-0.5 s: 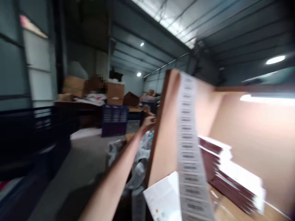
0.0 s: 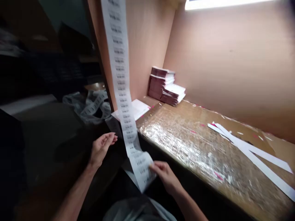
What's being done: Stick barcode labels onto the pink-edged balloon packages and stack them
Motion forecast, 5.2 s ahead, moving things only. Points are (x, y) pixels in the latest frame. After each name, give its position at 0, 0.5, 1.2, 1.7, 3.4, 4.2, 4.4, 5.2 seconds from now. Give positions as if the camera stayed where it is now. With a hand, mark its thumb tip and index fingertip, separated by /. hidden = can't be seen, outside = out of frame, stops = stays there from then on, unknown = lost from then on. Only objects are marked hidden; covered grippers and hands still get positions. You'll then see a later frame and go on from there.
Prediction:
long barcode label strip: (123, 98) (126, 102) (122, 110) (111, 112) (111, 99) (114, 109) stops
small pile of flat white pink-edged packages: (136, 110) (136, 110) (136, 110) (136, 110) (141, 105) stops
barcode label: hidden hidden hidden hidden hidden (124, 164) (141, 131) (143, 133)
left hand: (111, 134)/(114, 134) (116, 171)/(124, 153) (130, 169)/(132, 164) (130, 168)/(132, 167) (119, 160)/(120, 164) (127, 169)/(129, 171) (125, 164)/(125, 168) (127, 166)/(127, 173)
right hand: (150, 163)/(148, 171) (131, 130)/(130, 131) (133, 171)/(127, 165) (129, 165)/(127, 164) (138, 116)/(139, 108) (126, 156)/(127, 162) (143, 127)/(142, 129) (143, 137)/(141, 136)

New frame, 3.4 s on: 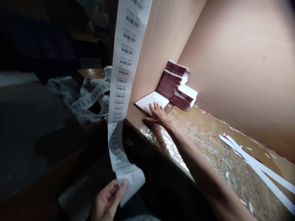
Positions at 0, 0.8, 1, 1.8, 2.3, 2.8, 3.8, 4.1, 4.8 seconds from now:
long barcode label strip: (121, 92) (124, 106) (125, 103) (124, 105) (124, 113) (124, 113) (123, 112) (124, 117) (125, 115)
barcode label: hidden (135, 184) (157, 139) stops
barcode label: hidden hidden hidden hidden hidden (139, 182) (165, 145) stops
left hand: (130, 182)/(130, 184) (139, 192)/(141, 194) (136, 184)/(135, 189) (139, 188)/(138, 196) (146, 203)/(146, 194) (145, 197)/(143, 205) (147, 194)/(144, 204) (151, 203)/(151, 193) (148, 202)/(145, 209)
right hand: (148, 116)/(150, 106) (139, 176)/(139, 182) (163, 137)/(158, 137) (157, 146)/(153, 144) (149, 182)/(149, 167) (140, 192)/(138, 191) (168, 155)/(163, 153) (159, 181)/(156, 168) (145, 190)/(143, 192)

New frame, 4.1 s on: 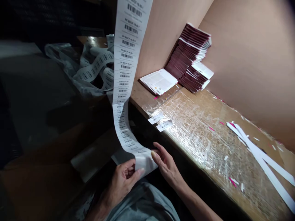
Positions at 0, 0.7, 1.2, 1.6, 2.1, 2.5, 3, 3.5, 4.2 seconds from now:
long barcode label strip: (124, 89) (124, 86) (125, 86) (125, 85) (125, 93) (125, 91) (127, 92) (127, 92) (126, 96)
barcode label: hidden (135, 157) (171, 134) stops
barcode label: hidden hidden hidden hidden hidden (138, 159) (174, 145) (183, 140) (188, 144)
left hand: (145, 169)/(146, 162) (142, 168)/(139, 174) (142, 162)/(141, 161) (142, 162)/(142, 161) (146, 175)/(147, 165) (142, 170)/(142, 171) (142, 166)/(141, 164) (143, 165)/(141, 161) (152, 178)/(152, 168)
right hand: (155, 153)/(153, 143) (140, 159)/(138, 161) (179, 137)/(174, 133) (174, 139)/(168, 137) (151, 162)/(152, 150) (141, 167)/(138, 162) (183, 144)/(179, 141) (184, 149)/(180, 145) (155, 168)/(157, 154)

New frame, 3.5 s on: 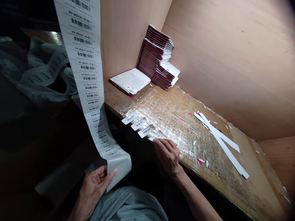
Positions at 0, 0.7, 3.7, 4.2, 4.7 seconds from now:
long barcode label strip: (92, 95) (91, 100) hidden (116, 97) (99, 104)
barcode label: hidden (122, 166) (169, 147) stops
left hand: (118, 170)/(117, 166) (127, 182)/(129, 171) unknown
right hand: (157, 145)/(153, 142) (131, 170)/(134, 155) (215, 191)/(210, 188) (149, 169)/(151, 150) (200, 193)/(194, 186)

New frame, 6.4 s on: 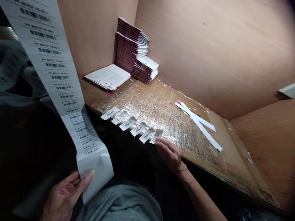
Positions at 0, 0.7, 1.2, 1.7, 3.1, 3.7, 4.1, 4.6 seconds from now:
long barcode label strip: (68, 101) (66, 100) (69, 102) (68, 98) (71, 94) (76, 100) stops
barcode label: (157, 136) (155, 141) (171, 139) (159, 137) (157, 141) stops
barcode label: hidden hidden hidden hidden (94, 165) (167, 141) (165, 144) (166, 144)
left hand: (94, 173)/(91, 167) (101, 176)/(99, 171) (103, 173)/(102, 169) (105, 174)/(102, 170) (101, 179)/(99, 180) (99, 176)/(95, 169) (105, 173)/(101, 167) (103, 177)/(107, 172)
right hand: (161, 147)/(156, 144) (159, 147)/(152, 142) (177, 137)/(172, 136) (162, 142)/(158, 137) (90, 174)/(92, 175) (171, 152)/(167, 148) (168, 156)/(164, 153) (108, 174)/(109, 158)

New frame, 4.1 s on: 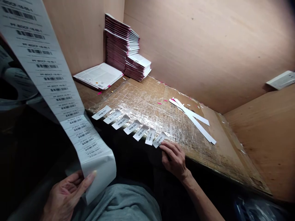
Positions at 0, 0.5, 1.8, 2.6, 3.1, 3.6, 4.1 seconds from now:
long barcode label strip: (65, 101) (63, 100) hidden (65, 99) (72, 103) (78, 105) (51, 100)
barcode label: hidden (98, 171) (169, 145) stops
barcode label: hidden hidden hidden (91, 159) (182, 144) (180, 151) (180, 151)
left hand: (97, 173)/(94, 167) (94, 177)/(99, 172) unknown
right hand: (162, 152)/(157, 149) (101, 173)/(101, 158) (168, 159)/(164, 153) (90, 162)/(88, 165) (184, 155)/(181, 151) (163, 163)/(159, 158) (89, 170)/(87, 157)

